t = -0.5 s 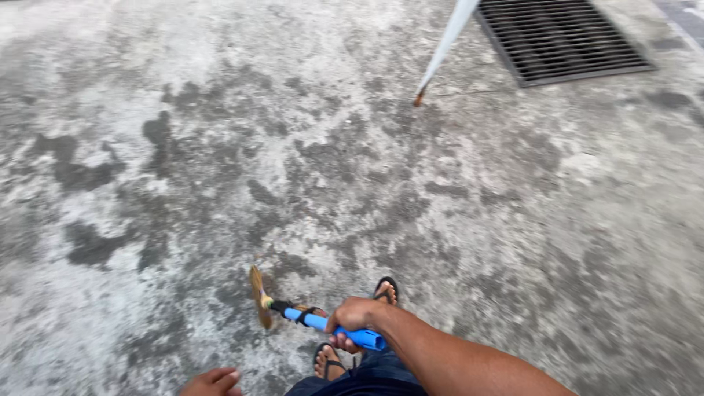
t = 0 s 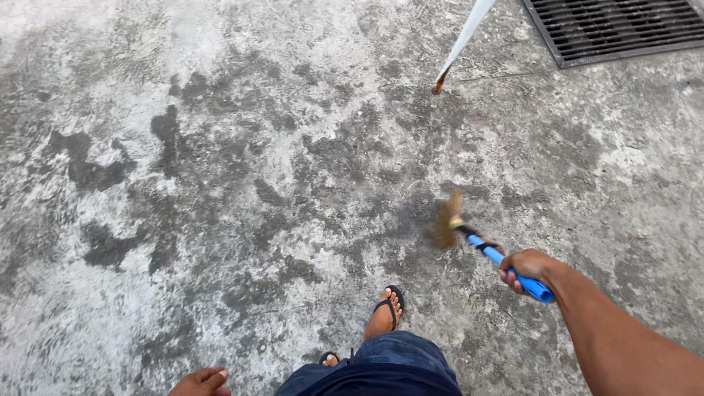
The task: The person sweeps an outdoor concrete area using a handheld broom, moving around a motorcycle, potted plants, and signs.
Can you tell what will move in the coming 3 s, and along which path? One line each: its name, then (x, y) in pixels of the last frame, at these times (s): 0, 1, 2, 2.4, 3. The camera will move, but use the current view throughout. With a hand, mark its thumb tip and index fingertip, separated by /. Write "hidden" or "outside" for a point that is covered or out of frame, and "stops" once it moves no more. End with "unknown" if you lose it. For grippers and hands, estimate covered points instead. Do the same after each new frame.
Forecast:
straw broom with blue handle: (475, 240) (462, 170) (483, 281) (387, 345) (490, 110)
left hand: (229, 366)/(230, 370) (291, 245)/(289, 251) (442, 274)/(413, 286) (375, 327)/(364, 322) (470, 99)/(462, 100)
right hand: (493, 266)/(493, 271) (464, 218)/(467, 222) (421, 273)/(410, 264) (346, 345)/(344, 330) (429, 285)/(421, 290)

